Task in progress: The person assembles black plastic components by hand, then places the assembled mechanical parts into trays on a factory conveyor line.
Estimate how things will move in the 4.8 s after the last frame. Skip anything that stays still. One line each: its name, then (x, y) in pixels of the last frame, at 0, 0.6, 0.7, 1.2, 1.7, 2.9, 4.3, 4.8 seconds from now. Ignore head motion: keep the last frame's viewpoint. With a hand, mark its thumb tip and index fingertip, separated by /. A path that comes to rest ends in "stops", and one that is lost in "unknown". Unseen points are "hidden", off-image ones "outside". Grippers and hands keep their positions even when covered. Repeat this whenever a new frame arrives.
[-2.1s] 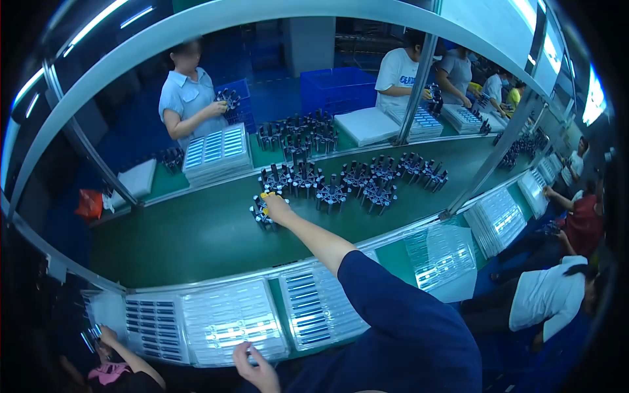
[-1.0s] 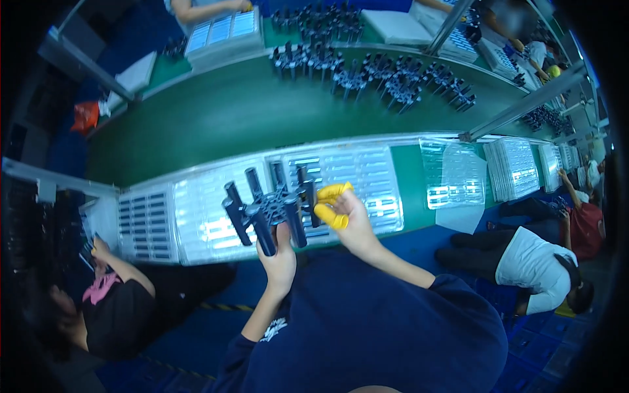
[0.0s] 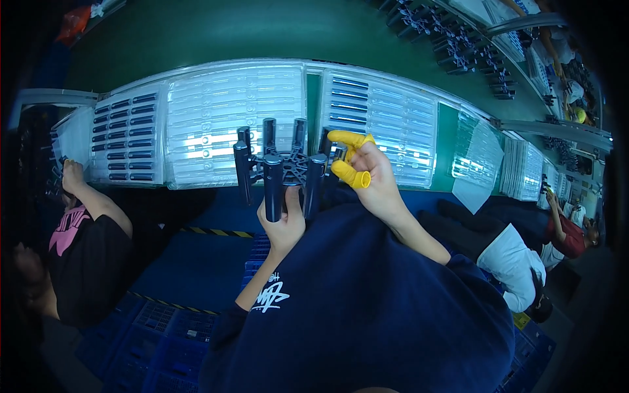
black spoked holder with plastic parts: (285, 167) (305, 162) (302, 162) (293, 159) (254, 167) (280, 165) (283, 171) (272, 164)
slim black plastic part: hidden (343, 146) (341, 145) (349, 135) (382, 120) (393, 94) stops
left hand: (291, 186)/(293, 188) (304, 182)/(303, 177) (303, 182)/(301, 177) (297, 181)/(288, 174) (263, 183)/(257, 179) (289, 183)/(290, 184) (289, 192)/(291, 193) (284, 185)/(281, 185)
right hand: (334, 171)/(333, 144) (344, 153)/(347, 139) (343, 152)/(346, 141) (350, 146)/(346, 136) (381, 117)/(383, 102) (327, 159)/(326, 134) (324, 154)/(326, 131) (324, 157)/(322, 149)

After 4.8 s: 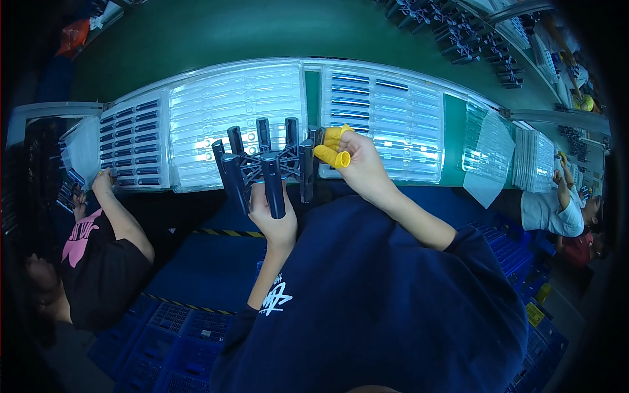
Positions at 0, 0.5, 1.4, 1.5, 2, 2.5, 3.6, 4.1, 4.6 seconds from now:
black spoked holder with plastic parts: (267, 164) (276, 164) (261, 171) (269, 171) (303, 167) (293, 159) (283, 162) stops
slim black plastic part: (318, 138) (327, 139) (398, 104) (396, 103) (386, 97) (391, 97) stops
left hand: (281, 184)/(279, 184) (287, 179)/(284, 183) (266, 179)/(269, 181) (274, 178)/(279, 188) (304, 183)/(311, 183) (297, 176)/(298, 175) (288, 178)/(291, 183) stops
right hand: (318, 155)/(316, 147) (325, 158)/(322, 145) (402, 116)/(399, 104) (401, 115)/(397, 103) (393, 109)/(390, 98) (337, 160)/(339, 131) (330, 147)/(333, 126) (332, 152)/(326, 137) (329, 154)/(326, 134)

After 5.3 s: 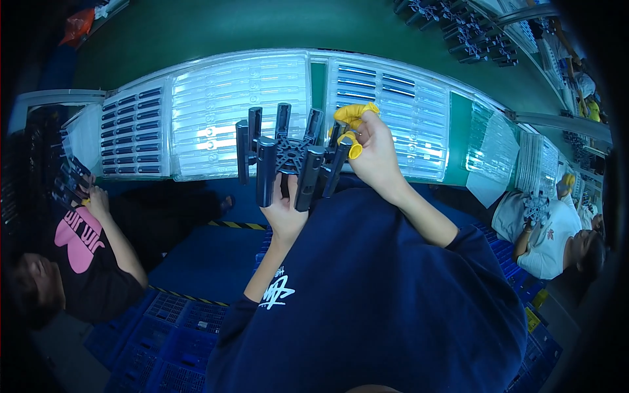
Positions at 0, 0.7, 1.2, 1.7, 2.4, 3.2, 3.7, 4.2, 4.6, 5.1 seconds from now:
black spoked holder with plastic parts: (290, 155) (273, 153) (250, 150) (284, 154) (292, 149) (290, 153) (290, 154) (295, 156) (273, 153) (276, 151)
slim black plastic part: (334, 136) (336, 132) (396, 101) (392, 100) (400, 101) stops
slim black plastic part: hidden hidden hidden hidden hidden (342, 146) (339, 136) (344, 138) (353, 136) (396, 113)
left hand: (296, 175)/(292, 170) (281, 166)/(285, 174) (257, 160)/(265, 168) (291, 164)/(293, 174) (298, 168)/(297, 172) (293, 177)/(291, 177) (297, 175)/(289, 173) (300, 178)/(292, 175) (285, 167)/(283, 176) (293, 174)/(281, 167)
right hand: (340, 136)/(338, 118) (325, 155)/(332, 137) (402, 115)/(401, 103) (401, 114)/(398, 103) (334, 161)/(339, 128) (331, 163)/(326, 135) (337, 150)/(341, 128) (337, 147)/(346, 124) (347, 143)/(345, 129) (400, 125)/(398, 113)

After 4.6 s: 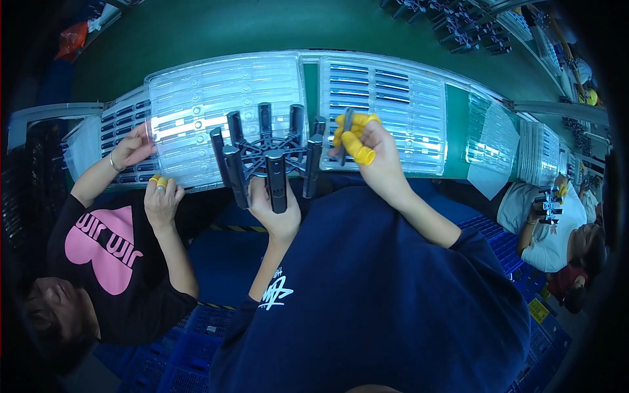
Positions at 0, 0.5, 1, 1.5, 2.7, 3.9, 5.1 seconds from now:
black spoked holder with plastic parts: (268, 155) (271, 154) (291, 154) (302, 154) (291, 153) (297, 151) (283, 150)
slim black plastic part: (345, 136) (391, 110) (392, 111) (401, 108) stops
slim black plastic part: hidden hidden hidden (358, 138) (345, 128) (346, 130) (401, 125)
left hand: (280, 169)/(279, 178) (289, 176)/(278, 169) (299, 169)/(301, 178) (306, 175)/(304, 181) (300, 174)/(295, 177) (306, 176)/(300, 172) (294, 162)/(298, 166)
right hand: (341, 143)/(338, 129) (396, 122)/(393, 111) (399, 123)/(397, 113) (349, 151)/(349, 125) (340, 149)/(344, 132) (340, 146)/(346, 133) (393, 131)/(397, 121)

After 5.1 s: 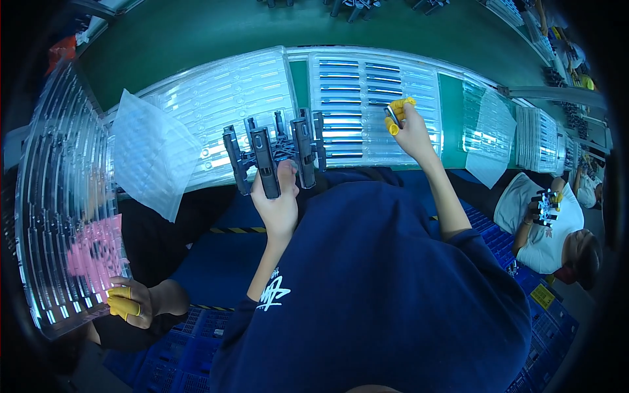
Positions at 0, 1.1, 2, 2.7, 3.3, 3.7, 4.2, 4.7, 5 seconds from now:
black spoked holder with plastic parts: (274, 151) (277, 152) (291, 152) (287, 154) (284, 153) (286, 157) (262, 151) (290, 152) (297, 154)
slim black plastic part: hidden hidden hidden (334, 135) (333, 128) (333, 127) (381, 115) (380, 127) (381, 128)
left hand: (286, 163)/(290, 166) (289, 163)/(293, 165) (300, 166)/(305, 175) (292, 172)/(296, 178) (297, 175)/(295, 176) (295, 177)/(291, 178) (275, 161)/(279, 167) (287, 160)/(301, 168) (300, 163)/(316, 174)
right hand: (387, 123)/(390, 112) (389, 127)/(382, 114) (341, 145)/(343, 115) (334, 147)/(326, 122) (339, 138)/(333, 116) (331, 142)/(329, 118) (375, 122)/(376, 105) (387, 141)/(381, 130) (388, 140)/(382, 128)

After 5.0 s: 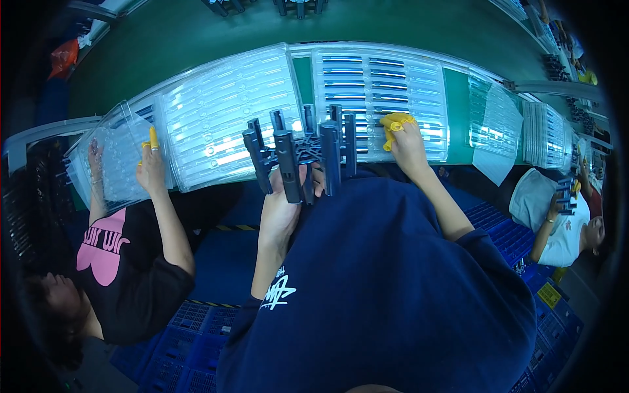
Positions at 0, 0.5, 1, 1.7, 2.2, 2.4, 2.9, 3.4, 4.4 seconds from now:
black spoked holder with plastic parts: (300, 151) (296, 149) (291, 153) (289, 153) (295, 149) (296, 150) (285, 151) (304, 151) (276, 153)
slim black plastic part: (385, 124) (398, 120) stops
slim black plastic part: hidden (346, 132) (340, 136) (341, 128) (347, 125) (347, 126) (338, 121) (351, 125) (391, 136)
left hand: (303, 160)/(319, 171) (298, 164)/(306, 174) (300, 175)/(299, 177) (298, 172)/(298, 171) (304, 172)/(300, 177) (301, 170)/(299, 177) (299, 172)/(294, 173) (309, 172)/(311, 171) (290, 161)/(290, 162)
right hand: (392, 136)/(386, 123) (347, 157)/(351, 121) (337, 166)/(331, 131) (340, 153)/(340, 131) (341, 145)/(350, 130) (343, 143)/(349, 127) (343, 138)/(344, 130) (348, 133)/(346, 112) (396, 144)/(395, 133)

